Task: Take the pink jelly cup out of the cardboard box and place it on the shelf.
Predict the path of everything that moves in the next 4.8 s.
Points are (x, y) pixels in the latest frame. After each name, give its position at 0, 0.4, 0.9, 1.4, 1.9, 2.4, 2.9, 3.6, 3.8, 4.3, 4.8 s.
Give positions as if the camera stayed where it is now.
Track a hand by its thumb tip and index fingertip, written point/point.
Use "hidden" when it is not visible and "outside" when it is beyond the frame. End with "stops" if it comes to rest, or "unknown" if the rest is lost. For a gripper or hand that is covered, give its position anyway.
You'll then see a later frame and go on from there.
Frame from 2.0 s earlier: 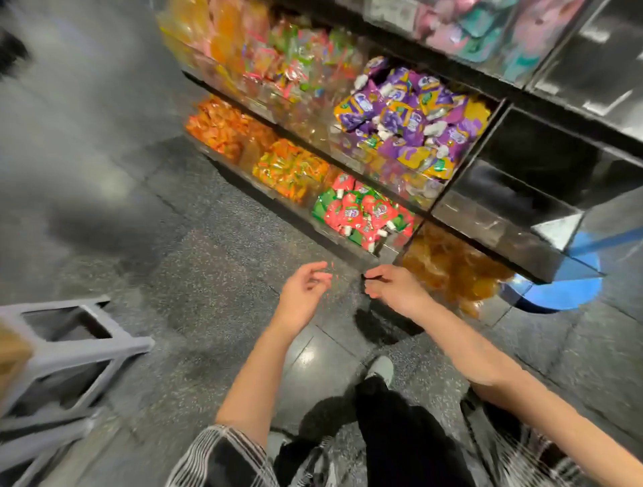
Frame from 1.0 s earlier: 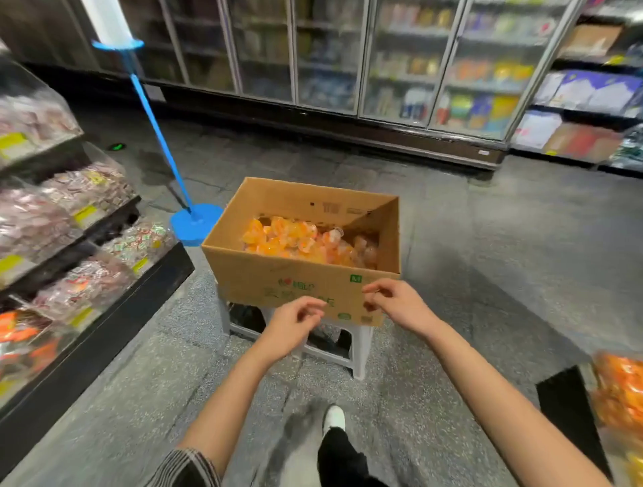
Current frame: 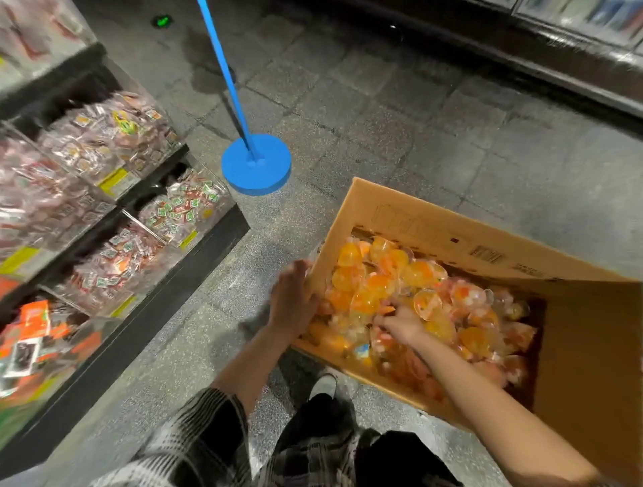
orange jelly cup: (340, 298) (340, 298) (344, 294) (330, 300) (329, 301) (339, 310) (522, 385) outside hidden hidden outside
orange jelly cup: hidden (375, 273) (375, 273) (375, 273) (376, 282) (396, 312) (625, 465) hidden hidden hidden hidden
left hand: (319, 283)/(312, 261) (330, 291)/(319, 248) (343, 318)/(339, 270) (346, 322)/(341, 263) (345, 323)/(345, 272) (351, 318)/(340, 283) (544, 437)/(553, 381) unknown
right hand: (377, 328)/(380, 314) (345, 273)/(362, 279) (338, 294)/(357, 286) (364, 260)/(336, 282) (356, 318)/(368, 287) (381, 327)/(408, 306) (572, 461)/(640, 457) unknown

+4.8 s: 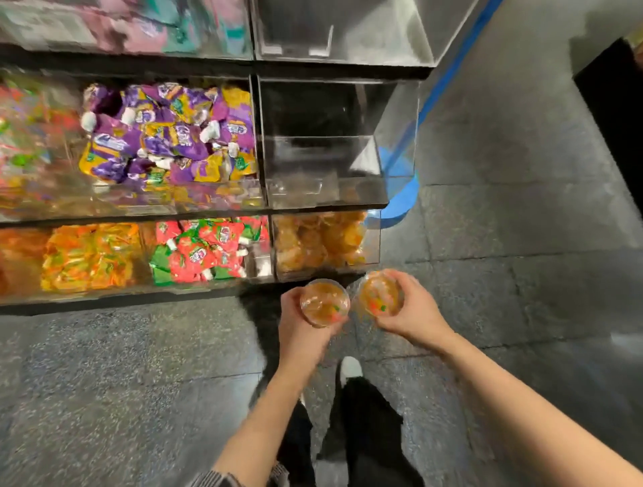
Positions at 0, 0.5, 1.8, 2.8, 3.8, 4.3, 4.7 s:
orange jelly cup: (325, 302) (321, 265) (353, 268) (357, 255) hidden hidden hidden
orange jelly cup: (381, 294) (354, 246) (341, 248) (341, 248) hidden hidden hidden
left hand: (348, 318)/(310, 291) (340, 276)/(314, 259) (363, 285)/(348, 262) (335, 275)/(329, 263) outside unknown
right hand: (372, 321)/(377, 276) (359, 257)/(345, 233) (356, 284)/(342, 255) (367, 258)/(354, 240) outside unknown

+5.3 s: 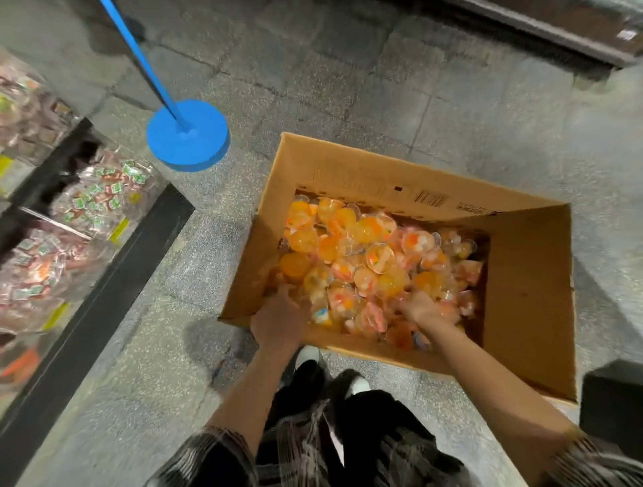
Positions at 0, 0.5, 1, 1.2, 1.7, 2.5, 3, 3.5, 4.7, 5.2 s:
yellow-orange jelly cup: (392, 282) (390, 280) (343, 289) (325, 280) (354, 286) (376, 279) (608, 372) outside outside outside
orange jelly cup: (430, 284) (430, 284) (430, 284) (430, 284) (428, 282) (431, 290) outside outside outside outside
left hand: (308, 292)/(291, 287) (317, 286)/(301, 272) (345, 281)/(306, 269) (343, 286)/(315, 269) (373, 299)/(330, 266) (392, 302)/(360, 265) (593, 415)/(619, 362) outside outside outside
right hand: (380, 303)/(398, 299) (379, 286)/(379, 297) (355, 309)/(348, 304) (336, 312)/(338, 281) (431, 284)/(428, 290) (420, 297)/(431, 297) (607, 458)/outside outside outside outside

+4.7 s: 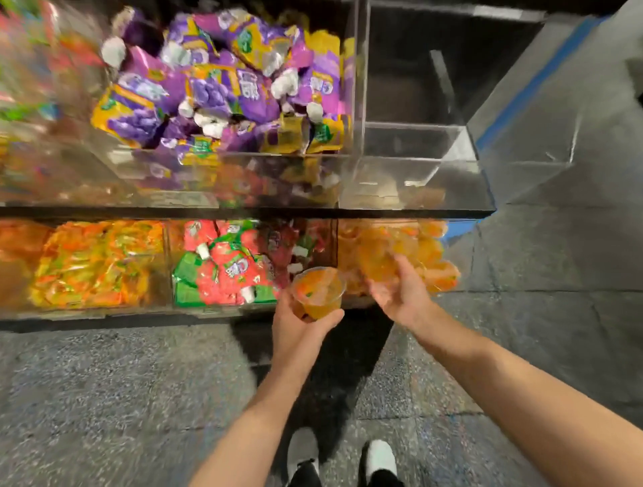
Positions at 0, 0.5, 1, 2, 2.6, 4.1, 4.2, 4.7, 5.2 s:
yellow-orange jelly cup: (318, 292) (322, 291) (340, 277) (384, 233) hidden hidden hidden hidden hidden
orange jelly cup: (379, 256) (352, 235) (351, 231) (351, 231) hidden hidden hidden hidden hidden
left hand: (341, 313)/(312, 285) (344, 307)/(318, 297) (359, 283)/(336, 282) (340, 268)/(314, 258) (318, 337)/(299, 308) unknown
right hand: (383, 250)/(371, 255) (361, 254)/(351, 235) (362, 286)/(350, 285) (377, 256)/(378, 227) (396, 308)/(371, 303) unknown

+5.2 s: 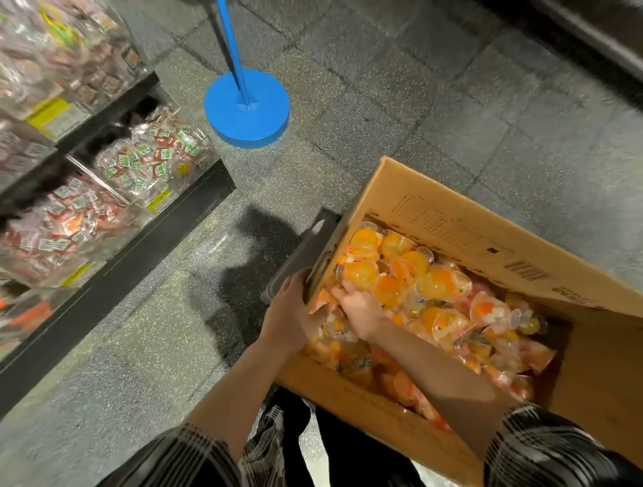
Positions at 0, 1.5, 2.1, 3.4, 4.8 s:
orange jelly cup: (325, 301) (337, 318) (592, 430) hidden outside
orange jelly cup: (360, 273) (362, 293) outside hidden outside
left hand: (334, 304)/(311, 266) (322, 337)/(353, 286) (579, 463)/(627, 388) unknown
right hand: (349, 310)/(330, 284) (363, 306)/(365, 274) outside unknown

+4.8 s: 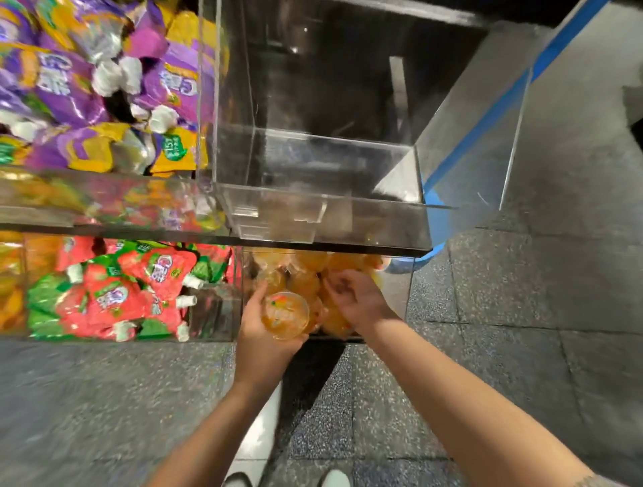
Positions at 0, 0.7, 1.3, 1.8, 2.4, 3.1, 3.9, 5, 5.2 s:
orange jelly cup: (285, 313) (306, 308) (369, 267) (369, 267) hidden hidden hidden hidden hidden
left hand: (312, 338)/(271, 283) (339, 327)/(285, 275) (304, 311)/(279, 284) (297, 313)/(276, 283) outside unknown
right hand: (332, 269)/(334, 266) (324, 317)/(305, 322) (387, 279)/(369, 278) (369, 291)/(361, 279) (122, 399)/(89, 415) unknown

